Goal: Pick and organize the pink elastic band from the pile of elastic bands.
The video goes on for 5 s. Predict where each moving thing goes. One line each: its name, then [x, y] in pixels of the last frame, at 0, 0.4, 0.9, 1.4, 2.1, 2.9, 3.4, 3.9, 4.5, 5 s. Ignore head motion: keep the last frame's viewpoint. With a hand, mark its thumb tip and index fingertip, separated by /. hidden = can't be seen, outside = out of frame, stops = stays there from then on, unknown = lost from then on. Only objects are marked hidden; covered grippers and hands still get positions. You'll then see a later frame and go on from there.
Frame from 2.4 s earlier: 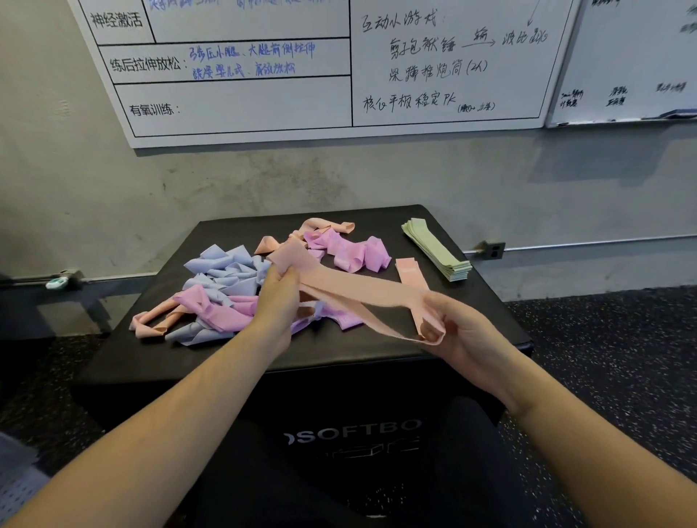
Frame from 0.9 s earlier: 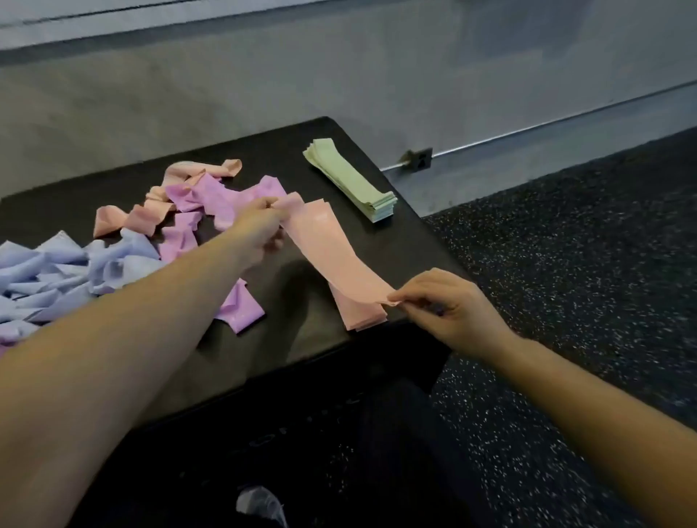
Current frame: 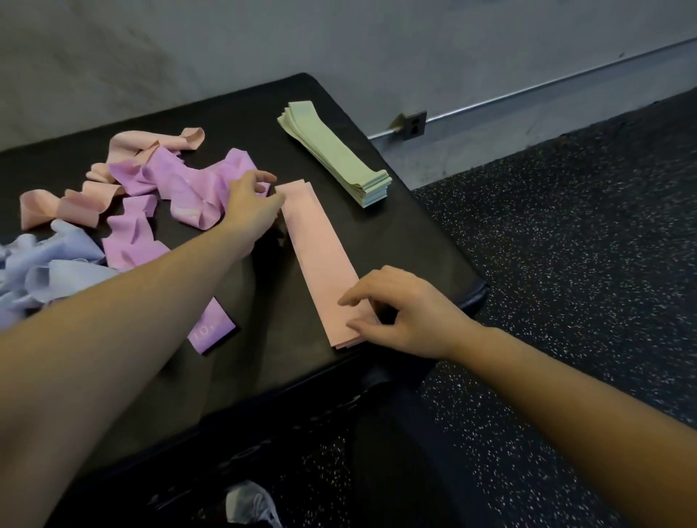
peach-pink elastic band: [322, 261] [337, 281] stops
peach-pink elastic band: [71, 205] [71, 205] [71, 205] [67, 208] [59, 151] [132, 343] [131, 418] [150, 430] [184, 435] [185, 435]
left hand: [280, 191]/[273, 175] [180, 234]/[190, 224] [92, 244]/[82, 241] [80, 248]/[81, 249] [47, 210]/[12, 152] outside outside outside [124, 468]/[125, 449] [23, 448]/[93, 503]
right hand: [350, 319]/[342, 300] [279, 282]/[275, 278] [133, 205]/[126, 199] [78, 215]/[75, 204] [53, 135]/[22, 123] [110, 331]/[125, 339] outside [178, 412]/[95, 480] unknown

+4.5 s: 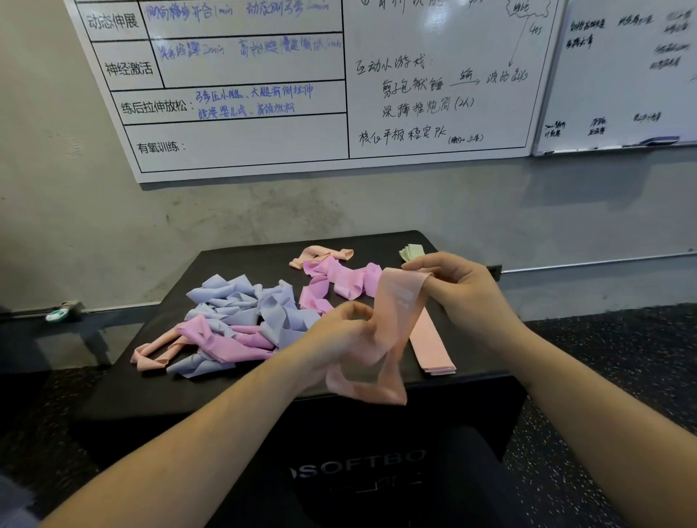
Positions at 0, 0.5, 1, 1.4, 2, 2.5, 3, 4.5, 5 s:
peach-pink elastic band: [387, 332] [392, 326] [398, 332] [378, 324] [387, 343] [368, 337] [374, 337] [403, 312] [411, 312]
left hand: [378, 325]/[379, 320] [390, 289]/[395, 307] [403, 314]/[408, 323] [366, 284]/[375, 283] [370, 296]/[370, 294] [340, 288]/[343, 293] [344, 282]/[346, 289] [390, 262]/[382, 260] [394, 275]/[393, 270]
right hand: [414, 278]/[403, 271] [429, 284]/[393, 274] [404, 271]/[393, 243] [394, 319]/[375, 323] [405, 350]/[414, 346] [392, 369]/[402, 372] [402, 367]/[415, 384] [440, 363]/[436, 354] [450, 347]/[445, 345]

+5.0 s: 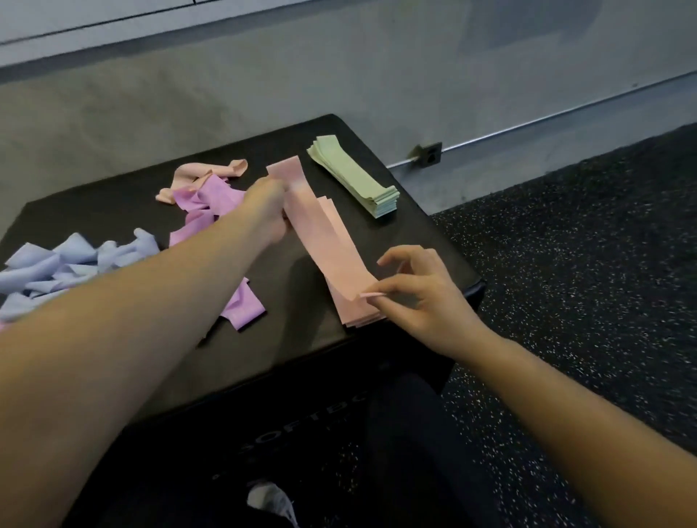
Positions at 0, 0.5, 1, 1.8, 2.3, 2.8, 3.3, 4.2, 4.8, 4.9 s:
peach-pink elastic band: [325, 240] [337, 265] [360, 270] stops
peach-pink elastic band: [198, 173] [198, 173] [198, 173] [198, 173] [178, 172] [157, 139] [199, 213] [212, 208] [176, 253] [178, 257]
left hand: [287, 193]/[285, 184] [303, 209]/[303, 200] [243, 203]/[249, 194] [182, 233]/[187, 230] [184, 235]/[184, 232] [151, 213]/[143, 187] [187, 256]/[193, 231] [186, 241]/[202, 228] [66, 239]/[100, 274] [65, 233]/[128, 250]
right hand: [370, 297]/[364, 293] [357, 312]/[352, 312] [315, 242]/[304, 241] [197, 169]/[196, 157] [200, 173]/[194, 172] [172, 144]/[161, 143] [186, 199]/[185, 194] [183, 168]/[170, 155] [244, 299]/[232, 258] [246, 308]/[247, 305]

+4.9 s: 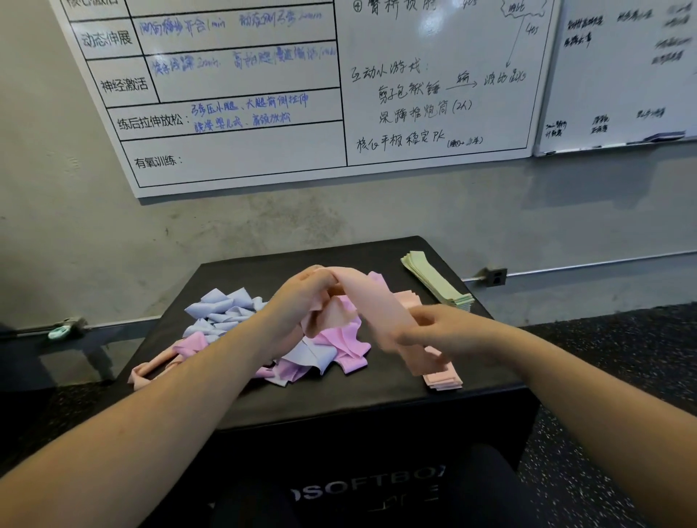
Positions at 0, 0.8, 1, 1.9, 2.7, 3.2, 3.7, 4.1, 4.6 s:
peach-pink elastic band: [372, 303] [380, 342] [392, 346] [377, 349] [372, 346] [382, 352] [351, 339] [339, 342] [359, 334]
left hand: [339, 282]/[344, 296] [372, 321]/[387, 307] [369, 328]/[368, 315] [360, 303]/[351, 298] [378, 279]/[356, 271] [381, 304]/[393, 308] [330, 283]/[337, 287] [296, 290]/[302, 289] [302, 294]/[309, 296]
right hand: [398, 337]/[394, 338] [387, 295]/[379, 291] [378, 293]/[391, 293] [381, 316]/[380, 324] [377, 301]/[369, 294] [376, 290]/[391, 274] [368, 402]/[366, 380] [392, 399]/[395, 385] [426, 360]/[435, 350]

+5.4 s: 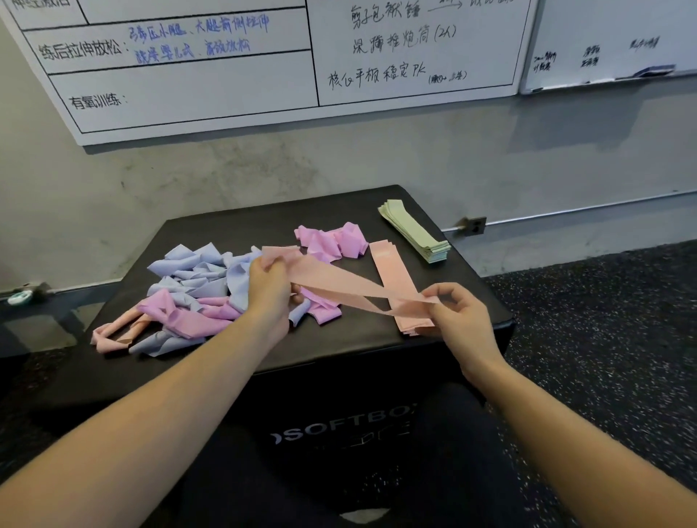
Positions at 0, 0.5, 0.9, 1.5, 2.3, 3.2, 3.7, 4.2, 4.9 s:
peach-pink elastic band: [348, 286] [375, 263] [396, 264] [397, 278] [380, 273] stops
peach-pink elastic band: [120, 330] [120, 330] [120, 330] [120, 330] [120, 330] [130, 326] [125, 328] [112, 328] [315, 320]
left hand: [282, 265]/[290, 258] [324, 234]/[323, 229] [362, 233]/[352, 231] [379, 235]/[375, 239] [345, 266]/[346, 263] [128, 353]/[122, 340] [92, 335]/[90, 339] [79, 257]/[77, 264] [290, 267]/[291, 263]
right hand: [428, 307]/[421, 299] [443, 311]/[432, 295] [442, 307]/[433, 298] [410, 321]/[409, 319] [399, 292]/[398, 293] [230, 333]/[221, 332] [216, 332]/[208, 332] [190, 316]/[180, 303] [290, 290]/[282, 301]

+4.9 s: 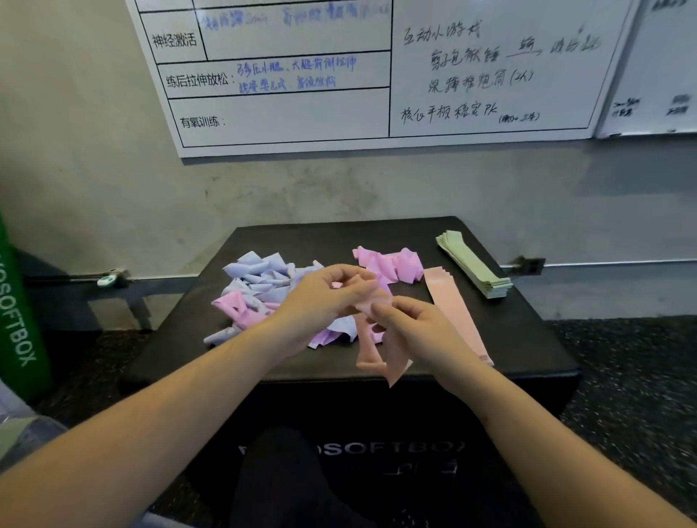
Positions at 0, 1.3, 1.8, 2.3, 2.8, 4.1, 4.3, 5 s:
peach-pink elastic band: [381, 337] [400, 348] [397, 384] [431, 354] [417, 341] [464, 298] [463, 300] [461, 316]
left hand: [375, 285]/[374, 281] [404, 329]/[406, 323] [407, 320]/[411, 308] [428, 318]/[432, 313] [415, 261]/[422, 268] [434, 263]/[435, 257] [434, 265]/[435, 262] [438, 272]/[439, 268]
right hand: [373, 306]/[363, 315] [422, 317]/[413, 310] [417, 301]/[408, 312] [426, 276]/[412, 287] [420, 352]/[423, 356] [491, 340]/[482, 338] [484, 342]/[474, 333] [475, 344]/[478, 334]

